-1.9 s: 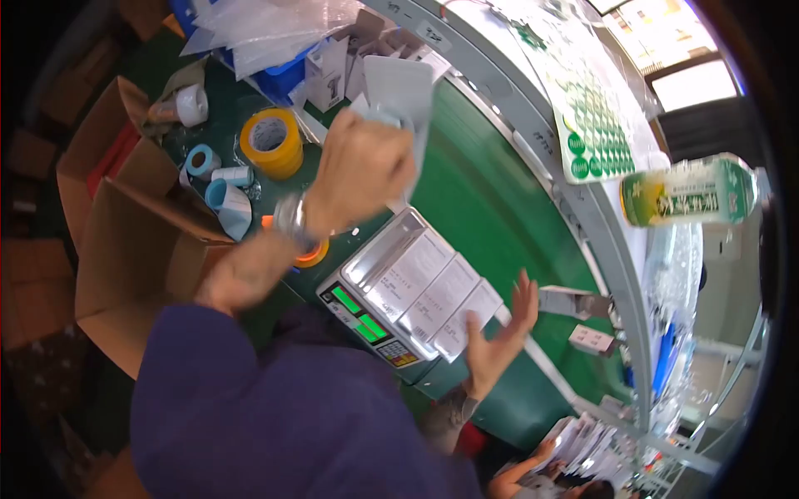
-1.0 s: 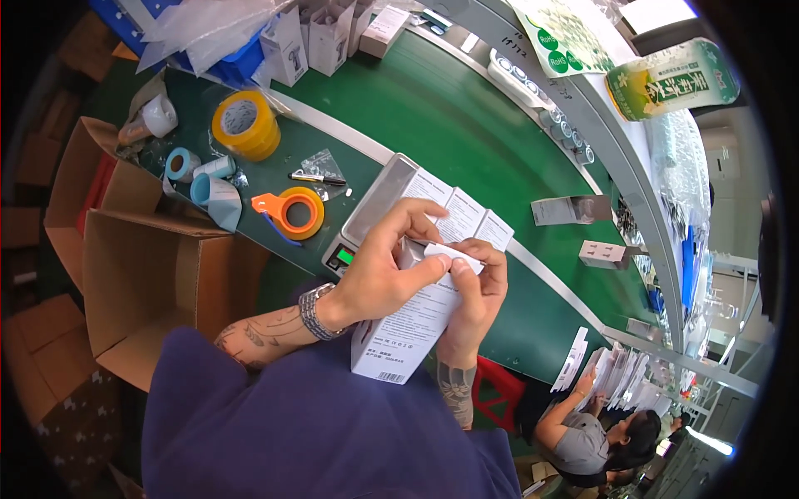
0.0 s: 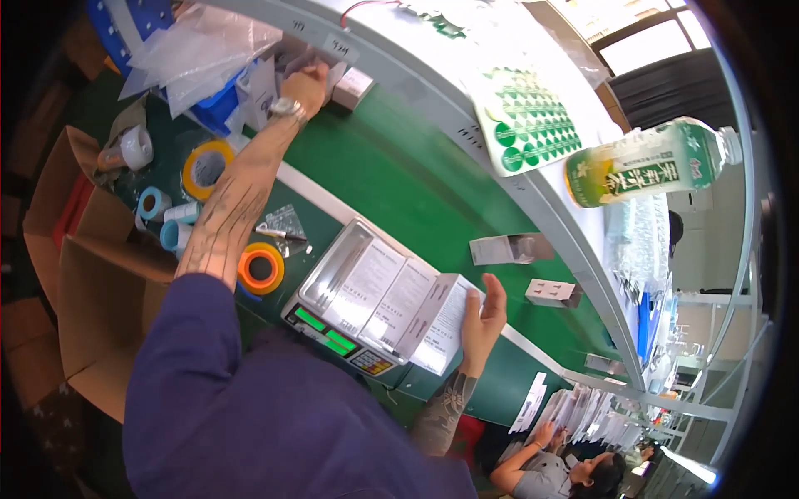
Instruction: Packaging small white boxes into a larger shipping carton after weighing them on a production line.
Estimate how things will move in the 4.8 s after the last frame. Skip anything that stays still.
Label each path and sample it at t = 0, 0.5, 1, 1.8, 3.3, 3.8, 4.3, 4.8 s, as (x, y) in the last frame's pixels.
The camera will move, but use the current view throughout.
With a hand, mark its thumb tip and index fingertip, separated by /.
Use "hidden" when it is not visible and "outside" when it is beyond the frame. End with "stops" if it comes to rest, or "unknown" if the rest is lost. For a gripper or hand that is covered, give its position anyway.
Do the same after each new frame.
white product box: (439, 324) (454, 312) (454, 312) (454, 312) (454, 312) (458, 313) (418, 319) (83, 289)
white product box: (312, 77) (351, 350) (342, 377) (369, 339) (403, 305) (403, 305) (375, 282) (78, 320)
large brown shipping carton: (119, 318) (119, 318) (119, 318) (119, 318) (133, 336) (121, 313) stops
left hand: (328, 80)/(328, 62) (346, 253)/(363, 249) (356, 356)/(356, 319) (396, 275)/(373, 290) (160, 250)/(123, 262) (161, 296)/(130, 280) (361, 333)/(337, 286) (61, 330)/(71, 315)
right hand: (476, 301)/(488, 282) (360, 369)/(367, 270) (358, 349)/(387, 312) (430, 363)/(463, 325) (493, 353)/(500, 337) (463, 332)/(475, 314) (417, 341)/(448, 314) (72, 266)/(91, 266)

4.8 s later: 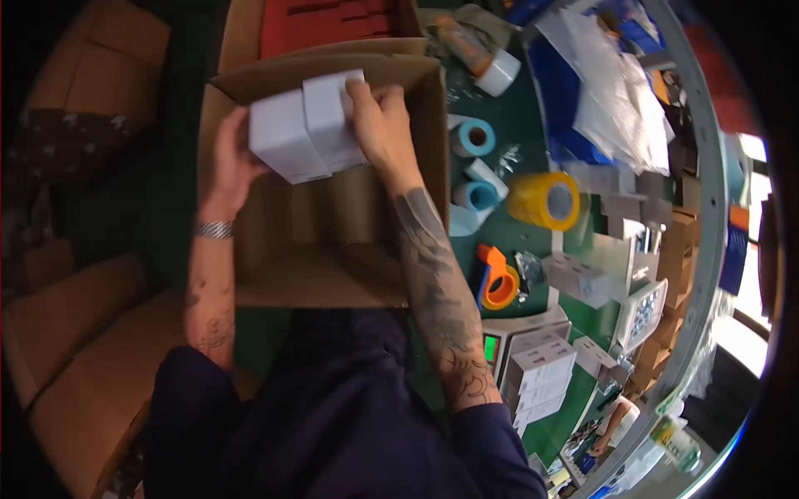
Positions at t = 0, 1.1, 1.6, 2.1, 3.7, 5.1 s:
white product box: (539, 358) (539, 358) (576, 356) (240, 173) hidden hidden
white product box: (542, 384) (542, 384) (567, 391) (286, 160) hidden hidden
white product box: (539, 407) (547, 402) (564, 411) (356, 148) hidden hidden
white product box: (335, 119) hidden (332, 231) (332, 231) hidden hidden
white product box: (285, 137) hidden (298, 230) (298, 230) hidden hidden
white product box: (581, 279) (581, 279) (581, 279) (581, 279) (581, 279) (475, 406)
left hand: (233, 115)/(254, 108) (531, 295)/(548, 283) (564, 376)/(564, 353) (206, 181)/(239, 169) (343, 203)/(352, 197) (535, 409)/(542, 394)
right hand: (357, 84)/(363, 106) (572, 388)/(581, 385) (572, 416)/(559, 399) (389, 157)/(413, 132) (350, 185)/(354, 173) (537, 413)/(537, 406)

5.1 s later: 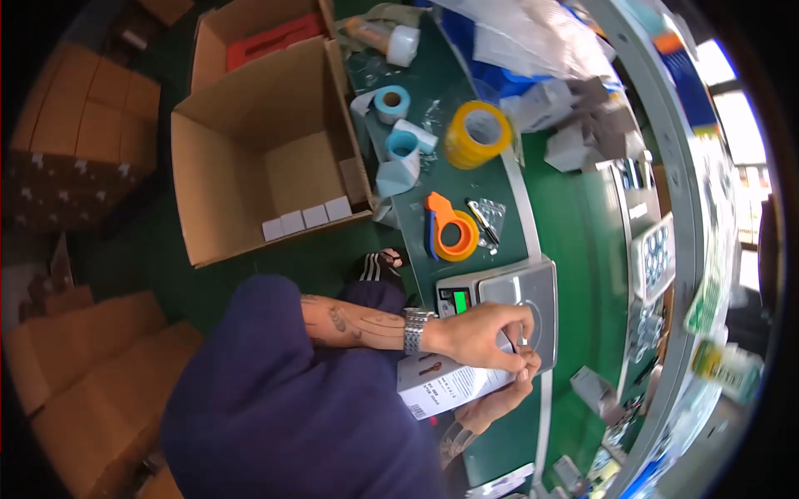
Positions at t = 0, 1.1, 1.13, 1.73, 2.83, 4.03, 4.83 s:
white product box: (456, 378) (531, 323) (531, 323) (531, 323) (529, 318) (566, 292) (566, 292)
white product box: (581, 143) (591, 167) (592, 177) (519, 336) (535, 362) (569, 328) (569, 328)
white product box: (597, 393) (597, 393) (597, 393) (597, 393) (597, 393) (491, 357) (492, 357)
left hand: (513, 360)/(518, 339) (577, 163)/(569, 160) (578, 171)/(570, 164) (507, 312)/(532, 294) (520, 320)/(539, 303) (514, 355)/(542, 326) (532, 355)/(553, 345)
right hand: (522, 369)/(521, 361) (560, 325)/(579, 330) (557, 309)/(587, 317) (502, 322)/(535, 315) (547, 363)/(558, 362) (539, 361)/(547, 342) (522, 364)/(550, 335)

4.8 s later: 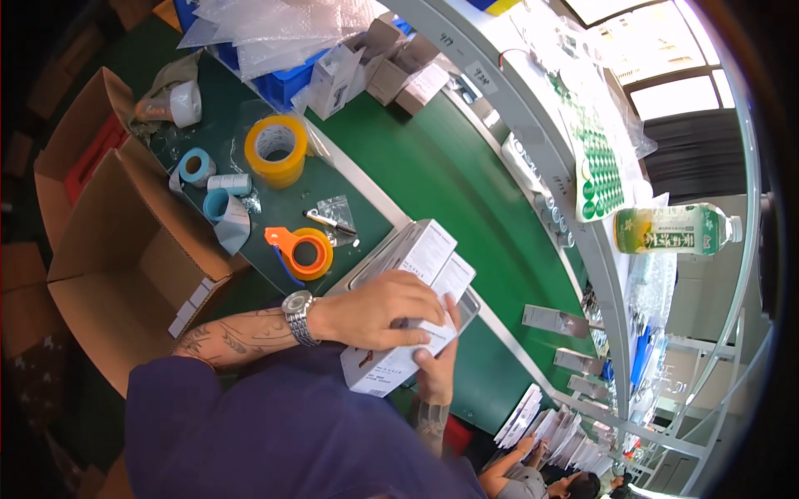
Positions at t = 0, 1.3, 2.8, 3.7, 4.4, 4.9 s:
white product box: (393, 353) (458, 321) stops
white product box: (335, 82) (369, 338) (477, 330) stops
white product box: hidden (344, 86) (376, 86) (374, 345) (372, 342) (437, 308)
white product box: (554, 321) (554, 321) (554, 321) (554, 321) (554, 321) (493, 229)
left hand: (422, 337)/(438, 318) (383, 310)/(377, 286) (353, 95)/(342, 96) (366, 309)/(370, 278) (373, 298)/(385, 283) (437, 273)/(445, 256)
right hand: (423, 346)/(443, 299) (389, 321)/(409, 275) (468, 322)/(503, 300) (389, 308)/(410, 284) (389, 313)/(395, 289) (519, 240)/(527, 234)

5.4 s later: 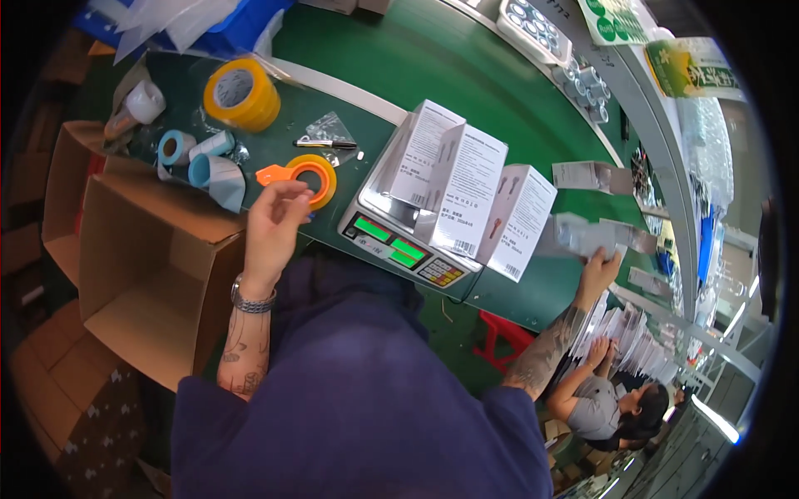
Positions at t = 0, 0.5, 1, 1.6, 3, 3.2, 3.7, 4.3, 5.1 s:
white product box: (421, 152) (421, 152) (421, 152) (421, 152) (421, 152) (421, 152) (370, 116) (99, 313) hidden
white product box: (467, 190) (467, 190) (467, 190) (467, 190) (467, 190) (467, 190) (429, 172) (119, 286) hidden
white product box: (493, 216) (493, 216) (493, 216) (493, 216) (493, 216) (493, 218) (473, 214) (145, 248) hidden
white product box: (517, 221) (517, 221) (398, 259) (176, 259) hidden hidden hidden hidden hidden
white product box: (464, 190) (464, 190) (356, 177) (177, 283) hidden hidden hidden hidden hidden
white product box: (582, 236) (544, 271) stops
left hand: (303, 202)/(304, 189) (417, 189)/(412, 165) (284, 251)/(289, 182) (158, 286)/(166, 279) (173, 219)/(171, 217) (204, 175)/(209, 170) (360, 167)/(331, 135) (107, 325)/(106, 301) (222, 276)/(221, 277)
right hand: (602, 250)/(606, 246) (563, 271)/(562, 260) (449, 285)/(472, 225) (170, 242)/(183, 245) (517, 280)/(518, 248) (473, 241)/(495, 228) (445, 238)/(484, 216) (122, 256)/(145, 215) (231, 256)/(237, 245)

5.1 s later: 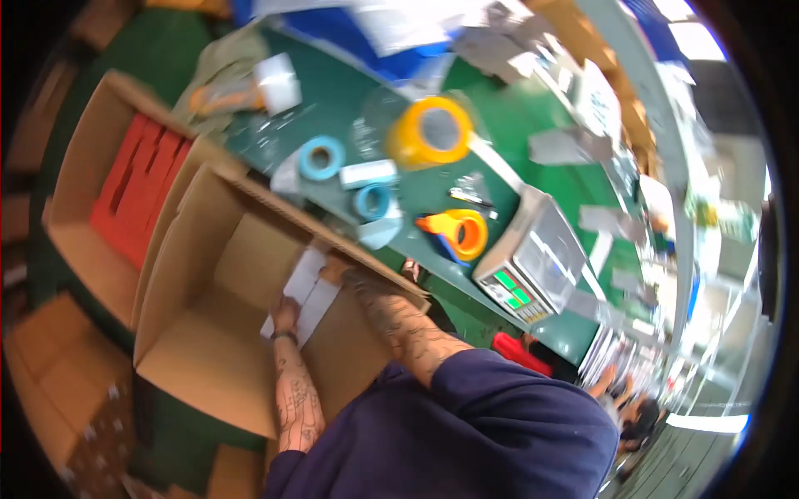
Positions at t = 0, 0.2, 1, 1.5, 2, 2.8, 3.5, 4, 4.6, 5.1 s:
white product box: (584, 303) (584, 303) (584, 303) (584, 303) (584, 303) (584, 303) (584, 303) (584, 303) (584, 303) (600, 322)
white product box: (566, 147) (566, 147) (540, 210) (543, 326) (544, 331) (564, 263) (580, 257) stops
white product box: (611, 222) (611, 222) (611, 222) (611, 222) (611, 222) (550, 165) (540, 338) (555, 343) (563, 272) (606, 288)
left hand: (291, 301)/(292, 302) (315, 211)/(314, 211) (525, 308)/(513, 272) (573, 317)/(591, 287) (579, 303)/(581, 293) (550, 250)/(556, 229) (582, 328)/(593, 309) (589, 322)/(595, 313) (547, 277)/(562, 241) (596, 325)/(613, 286)
right hand: (313, 283)/(318, 271) (310, 296)/(311, 292) (569, 237)/(610, 205) (579, 320)/(590, 302) (579, 306)/(582, 300) (566, 170)/(583, 173) (588, 327)/(593, 316) (588, 331)/(600, 320) (580, 281)/(600, 284) (592, 334)/(616, 316)

